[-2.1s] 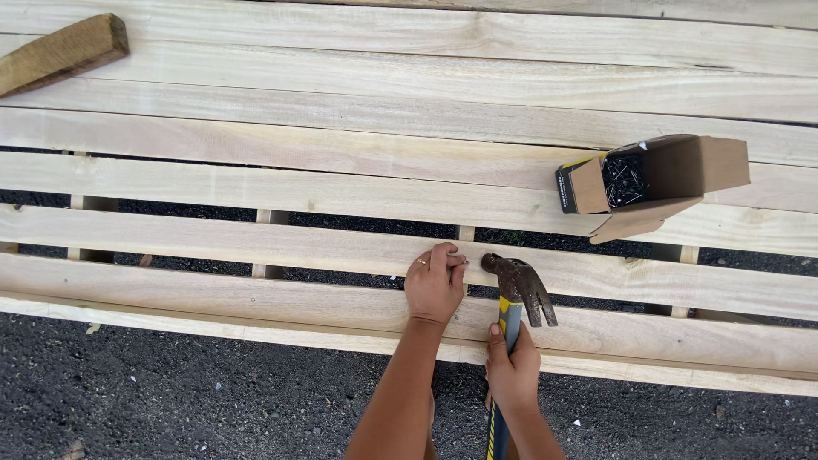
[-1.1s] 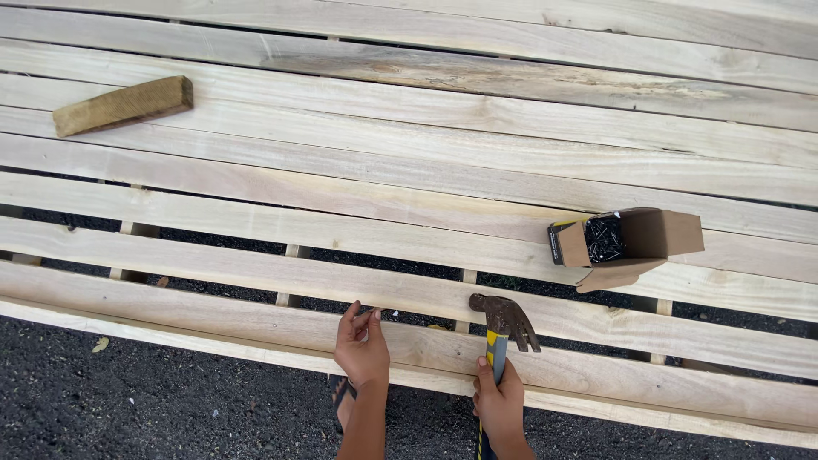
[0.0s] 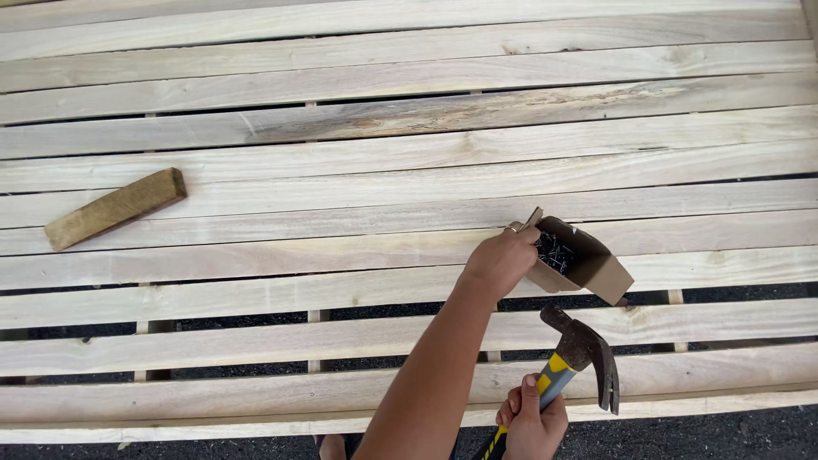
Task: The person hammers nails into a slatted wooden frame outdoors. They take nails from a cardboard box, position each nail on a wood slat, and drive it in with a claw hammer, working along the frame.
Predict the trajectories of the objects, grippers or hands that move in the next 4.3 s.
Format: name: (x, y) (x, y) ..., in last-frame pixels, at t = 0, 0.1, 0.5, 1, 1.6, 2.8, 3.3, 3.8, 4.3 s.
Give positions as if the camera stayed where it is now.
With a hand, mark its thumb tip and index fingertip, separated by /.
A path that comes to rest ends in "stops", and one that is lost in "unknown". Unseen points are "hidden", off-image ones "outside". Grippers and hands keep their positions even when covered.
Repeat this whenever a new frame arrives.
claw hammer with yellow and grey handle: (560, 367) (545, 353) (466, 346) (418, 373) (398, 375) (371, 378) (382, 381) (367, 372) (396, 373)
open cardboard box of nails: (564, 257) (536, 250) (361, 191) (346, 193) stops
small metal nail: hidden hidden hidden (285, 331) (298, 334) stops
left hand: (516, 257)/(522, 261) (483, 252)/(489, 255) (344, 227)/(350, 224) (325, 324)/(323, 322) (336, 326)/(334, 328) (343, 328)/(342, 329) (342, 339)/(334, 318) (324, 334)/(324, 313) (334, 332)/(326, 310)
right hand: (531, 375)/(526, 381) (518, 365)/(512, 371) (442, 359)/(437, 368) (393, 389)/(393, 397) (372, 392)/(374, 398) (359, 394)/(369, 410) (372, 395)/(369, 410) (360, 387)/(363, 402) (390, 389)/(379, 404)

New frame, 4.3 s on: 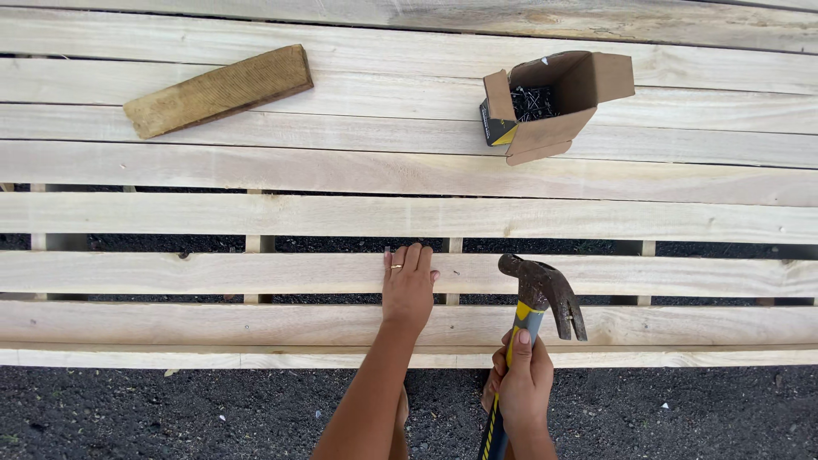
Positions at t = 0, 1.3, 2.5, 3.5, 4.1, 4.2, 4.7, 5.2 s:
claw hammer with yellow and grey handle: (529, 314) (559, 235) (563, 259) (534, 277) (527, 280) (525, 280) (511, 269) (502, 271)
small metal nail: hidden hidden (517, 252) (458, 205) (458, 207) (459, 208) (463, 216) (462, 216)
left hand: (439, 269)/(430, 245) (496, 129)/(500, 129) (491, 273)/(484, 273) (452, 212)/(446, 215) (452, 214)/(446, 218) (452, 215)/(446, 218) (458, 225)/(453, 225) (459, 223)/(455, 226)
right hand: (529, 330)/(505, 345) (531, 252)/(534, 269) (509, 271)/(525, 273) (498, 292)/(505, 303) (494, 297)/(500, 306) (494, 297)/(500, 306) (502, 280)/(495, 304) (492, 278)/(486, 296)

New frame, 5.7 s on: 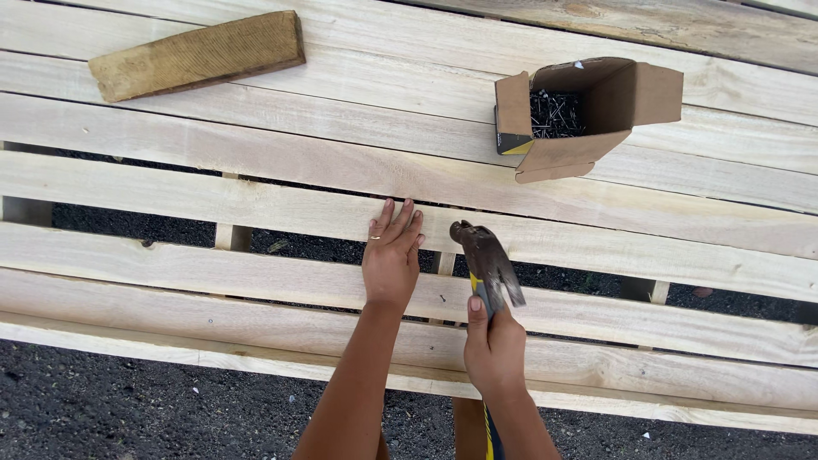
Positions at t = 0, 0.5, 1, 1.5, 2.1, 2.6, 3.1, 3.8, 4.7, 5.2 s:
claw hammer with yellow and grey handle: (483, 289) (525, 286) (529, 305) (597, 264) (586, 263) (610, 260) (557, 269) (530, 292) (508, 271) (489, 245)
small metal nail: hidden hidden hidden hidden hidden hidden (512, 272) (461, 170) (464, 182) (462, 181)
left hand: (421, 231)/(423, 210) (432, 237)/(425, 197) (425, 248)/(411, 219) (509, 133)/(514, 132) (489, 145)/(495, 144) (543, 143)/(550, 129) (500, 278)/(492, 265) (462, 177)/(462, 173) (461, 190)/(461, 187) (461, 186)/(463, 181)
right hand: (481, 300)/(475, 318) (522, 294)/(501, 319) (531, 316)/(505, 341) (601, 274)/(562, 299) (590, 273)/(553, 299) (578, 267)/(566, 287) (501, 285)/(520, 279) (490, 306)/(494, 312) (490, 282)/(484, 306) (484, 255)/(476, 285)

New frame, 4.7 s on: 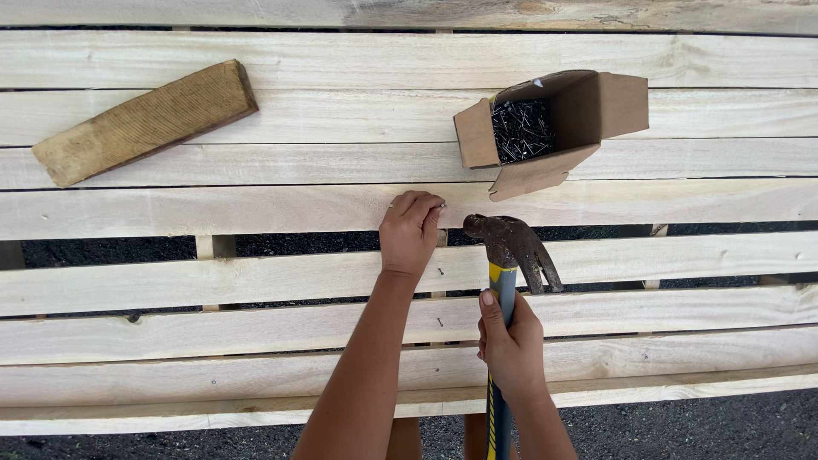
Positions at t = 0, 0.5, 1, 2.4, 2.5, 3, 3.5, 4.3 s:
claw hammer with yellow and grey handle: (502, 277) (480, 256) (507, 285) (571, 255) (587, 232) (543, 189) (415, 156) (492, 184)
open cardboard box of nails: (541, 130) (541, 130) (541, 130) (541, 130) (536, 139) (360, 50) outside outside
left hand: (444, 203)/(443, 200) (443, 198)/(444, 194) (415, 209)/(409, 192) (438, 180)/(380, 188) (490, 173)/(433, 180) (349, 121)/(342, 131) (266, 15)/outside (258, 49)/(249, 43)
right hand: (486, 291)/(483, 315) (475, 268)/(473, 296) (495, 283)/(483, 306) (575, 265)/(543, 288) (590, 241)/(557, 266) (547, 204)/(522, 237) (413, 169)/(404, 209) (492, 192)/(469, 227)

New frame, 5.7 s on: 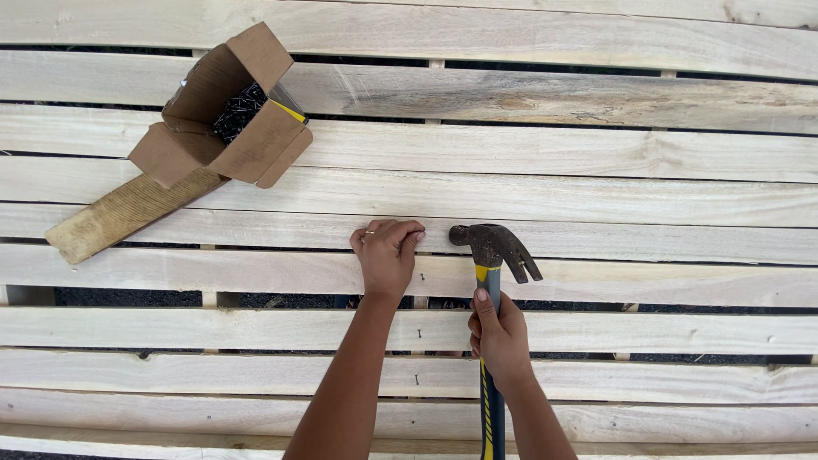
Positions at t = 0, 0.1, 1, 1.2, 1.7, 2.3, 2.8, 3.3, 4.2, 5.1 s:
claw hammer with yellow and grey handle: (487, 276) (487, 276) (483, 280) (484, 280) (487, 279) (476, 290) (490, 287) (486, 261) (484, 239) (485, 244)
left hand: (423, 225)/(425, 227) (423, 225)/(425, 228) (422, 224)/(423, 224) (422, 223)/(423, 224) (426, 221)/(426, 220) (437, 225)/(437, 221) (419, 226)/(414, 206) (415, 245)/(403, 204) (394, 204)/(382, 165) (368, 185)/(356, 164)
right hand: (480, 288)/(475, 313) (480, 287)/(474, 312) (476, 287)/(471, 311) (476, 287)/(470, 311) (478, 287)/(474, 312) (470, 299)/(465, 320) (482, 298)/(469, 317) (483, 270)/(470, 298) (463, 255)/(465, 280) (457, 260)/(460, 282)

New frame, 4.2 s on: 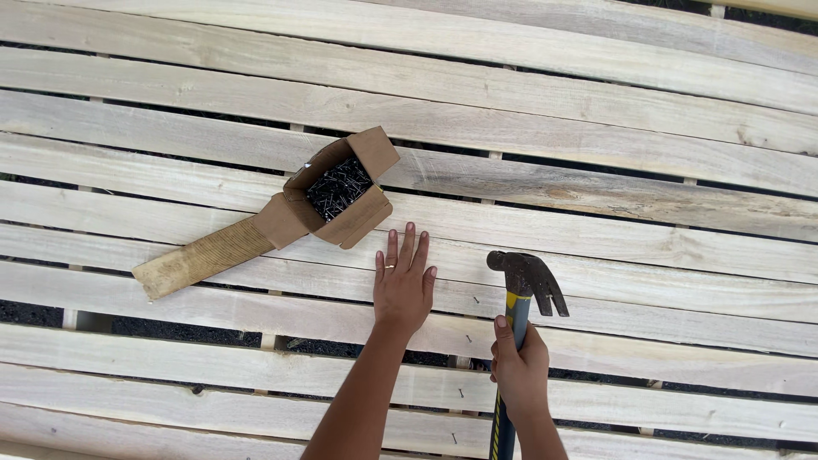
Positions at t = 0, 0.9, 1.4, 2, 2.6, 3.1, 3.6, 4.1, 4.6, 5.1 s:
claw hammer with yellow and grey handle: (518, 304) (521, 310) (528, 306) (542, 319) (537, 321) (542, 325) (539, 324) (510, 314) (500, 319) (501, 319)
small metal nail: hidden hidden hidden hidden (304, 170) (288, 165) (449, 243) (457, 261) stops
left hand: (435, 263)/(426, 226) (423, 248)/(417, 229) (334, 189)/(339, 187) (315, 187)/(315, 183) (306, 171)/(308, 176) (295, 162)/(285, 167) (447, 245)/(451, 237) (457, 262)/(461, 243) (448, 269)/(477, 233) (458, 261)/(460, 240)
right hand: (498, 317)/(497, 340) (494, 322)/(495, 343) (499, 322)/(501, 337) (513, 334)/(513, 349) (507, 336)/(508, 349) (513, 340)/(514, 353) (510, 339)/(512, 352) (490, 321)/(492, 338) (484, 323)/(484, 341) (483, 325)/(484, 345)

